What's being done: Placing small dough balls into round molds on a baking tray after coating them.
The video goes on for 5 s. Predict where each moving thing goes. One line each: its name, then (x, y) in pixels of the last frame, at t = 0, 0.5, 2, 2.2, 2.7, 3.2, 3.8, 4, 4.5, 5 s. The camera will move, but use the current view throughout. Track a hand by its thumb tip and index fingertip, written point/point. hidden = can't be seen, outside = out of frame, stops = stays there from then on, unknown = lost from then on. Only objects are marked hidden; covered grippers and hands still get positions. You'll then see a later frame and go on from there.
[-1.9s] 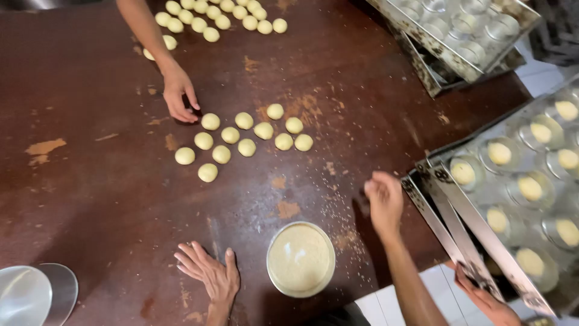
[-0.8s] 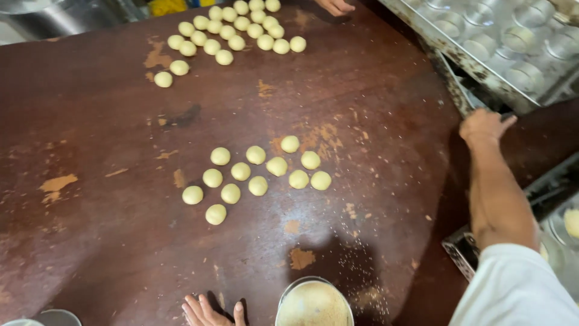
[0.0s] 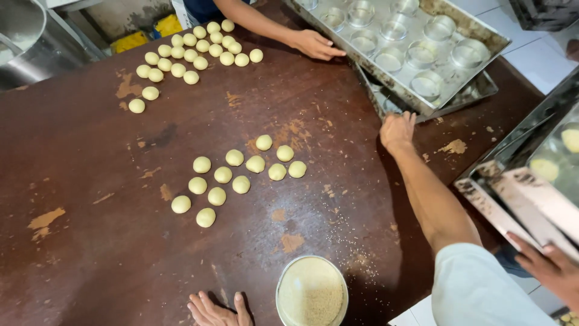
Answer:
metal baking tray with round molds: (398, 41) (385, 69) (429, 167) stops
dark worn metal baking tray: (398, 104) (395, 139) (452, 297) stops
pale yellow dough ball: (205, 217) (205, 217) (311, 299) (310, 301) (307, 306) (355, 255) (404, 196) (397, 206) stops
pale yellow dough ball: (181, 204) (181, 204) (181, 204) (181, 204) (181, 204) (181, 204) (185, 202) (185, 200) (301, 302) (298, 318)
left hand: (240, 294)/(202, 294) (237, 284)/(202, 285) (313, 309)/(312, 290) (310, 312)/(312, 310) (298, 302)/(299, 287) (281, 301)/(278, 262) (180, 202)/(154, 202) (185, 195)/(180, 198) (286, 305)/(291, 291) outside
right hand: (389, 122)/(390, 122) (370, 152)/(377, 159) outside outside outside/(315, 279) (359, 274)/(351, 244) (408, 206)/(411, 186) (423, 211)/(430, 190) (291, 321)/(288, 298) outside/(288, 316)

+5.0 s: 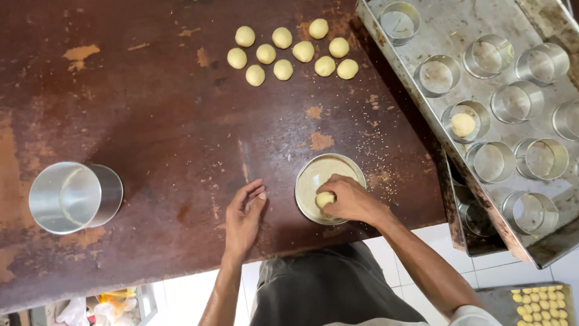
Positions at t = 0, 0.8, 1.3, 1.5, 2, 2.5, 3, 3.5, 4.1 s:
pale yellow dough ball: (325, 200) (317, 197) (353, 164) (425, 102) (441, 73) stops
pale yellow dough ball: (255, 75) (255, 75) (255, 75) (255, 75) (255, 75) (297, 104) (316, 198) (316, 199) (395, 89)
left hand: (265, 198)/(262, 182) (276, 192)/(277, 181) (331, 163)/(340, 160) (339, 158)/(333, 136) (272, 91)/(258, 79) (301, 111)/(285, 92) (274, 190)/(265, 170) (297, 196)/(296, 180) (281, 179)/(276, 164)
right hand: (329, 207)/(320, 194) (319, 203)/(318, 195) (346, 178)/(346, 152) (415, 119)/(424, 85) (446, 74)/(445, 73) (413, 125)/(415, 112) (319, 211)/(312, 202) (320, 206)/(320, 196) (386, 111)/(392, 77)

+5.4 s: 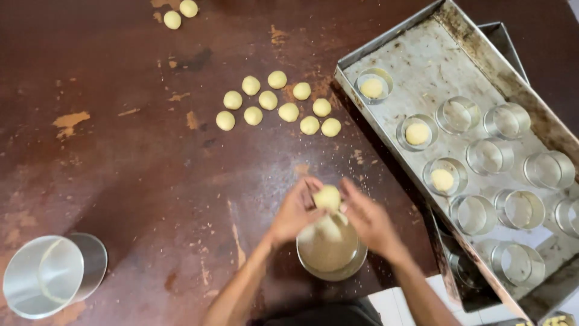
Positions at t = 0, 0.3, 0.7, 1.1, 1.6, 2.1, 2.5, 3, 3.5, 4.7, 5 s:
pale yellow dough ball: (327, 197) (323, 243) (315, 257) (331, 238) (454, 126) (461, 100) (460, 110) stops
pale yellow dough ball: hidden hidden (278, 127) (278, 127) (278, 127) (278, 127) (292, 161) (336, 238) (328, 238) (477, 211) (474, 211)
left hand: (335, 213)/(324, 187) (288, 242)/(275, 218) (261, 260)/(260, 247) (310, 229)/(329, 227) (329, 218)/(321, 184) (281, 147)/(267, 135) (298, 167)/(282, 148) (301, 250)/(293, 222) (281, 260)/(280, 245) (288, 163)/(282, 152) (289, 126)/(279, 123)
right hand: (343, 207)/(344, 178) (327, 255)/(322, 237) (327, 269)/(322, 267) (354, 238)/(337, 230) (446, 146)/(452, 119) (469, 116)/(464, 88) (439, 170)/(440, 156) (338, 253)/(337, 229) (331, 254)/(330, 244) (484, 227)/(483, 205) (489, 213)/(509, 191)

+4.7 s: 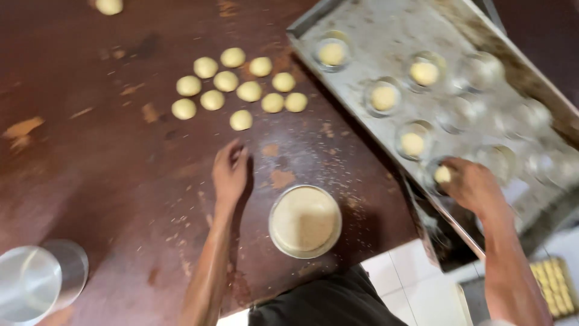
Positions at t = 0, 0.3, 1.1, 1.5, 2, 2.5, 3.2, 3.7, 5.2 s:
pale yellow dough ball: (241, 120) (243, 115) (286, 219) (285, 219) (371, 230) (487, 219) (492, 214) stops
pale yellow dough ball: hidden hidden hidden hidden (218, 97) (218, 97) (296, 182) (288, 234) (458, 109)
left hand: (245, 153)/(239, 143) (247, 116)/(237, 114) (235, 244)/(223, 220) (242, 246)/(238, 230) (347, 231)/(359, 220) (279, 166)/(279, 156) (301, 192)/(293, 167) (230, 260)/(220, 240) (237, 121)/(215, 114)
right hand: (446, 188)/(444, 166) (446, 173)/(462, 148) (289, 243)/(288, 236) (287, 223)/(285, 216) (358, 246)/(366, 213) (489, 233)/(495, 213) (379, 226)/(378, 196) (288, 248)/(284, 243) (459, 120)/(470, 106)

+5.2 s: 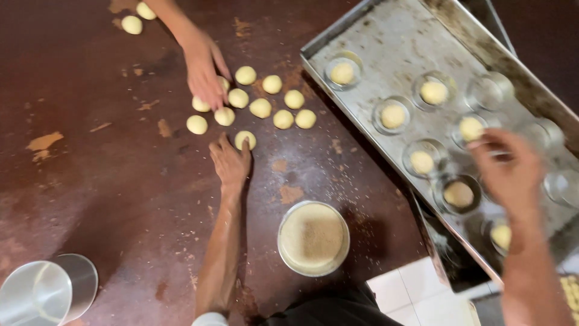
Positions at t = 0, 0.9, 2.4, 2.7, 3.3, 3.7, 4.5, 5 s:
pale yellow dough ball: (244, 140) (296, 254) (515, 178) stops
pale yellow dough ball: hidden hidden (259, 138) (259, 138) (317, 262) (302, 259) outside outside
left hand: (246, 141)/(225, 134) (238, 283)/(232, 265) (286, 208)/(281, 191) (258, 138)/(243, 129) (317, 278)/(306, 243) (244, 273)/(237, 253) (260, 237)/(260, 223) (275, 183)/(273, 176)
right hand: (472, 147)/(484, 133) (305, 267)/(306, 269) (513, 190)/(520, 172) (544, 177)/(549, 160) (326, 259)/(326, 231) (308, 273)/(300, 271) outside unknown

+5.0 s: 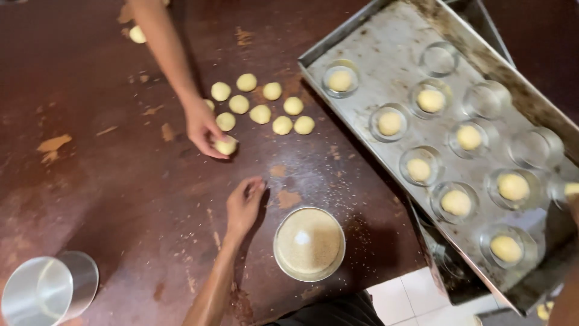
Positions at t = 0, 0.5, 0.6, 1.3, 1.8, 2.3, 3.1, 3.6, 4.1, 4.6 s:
pale yellow dough ball: (281, 125) (269, 124) (275, 142) (279, 267) (300, 265) (422, 231) (522, 144) (507, 182) stops
pale yellow dough ball: (225, 145) (225, 145) (225, 145) (225, 145) (225, 145) (225, 145) (237, 150) (303, 246) (275, 260) (289, 267)
left hand: (264, 187)/(261, 180) (274, 129)/(265, 128) (279, 145)/(266, 134) (221, 286)/(214, 267) (274, 262)/(286, 248) (316, 262)/(322, 241) (237, 156)/(221, 152) (296, 276)/(288, 248) (204, 313)/(197, 292) (251, 300)/(258, 279)

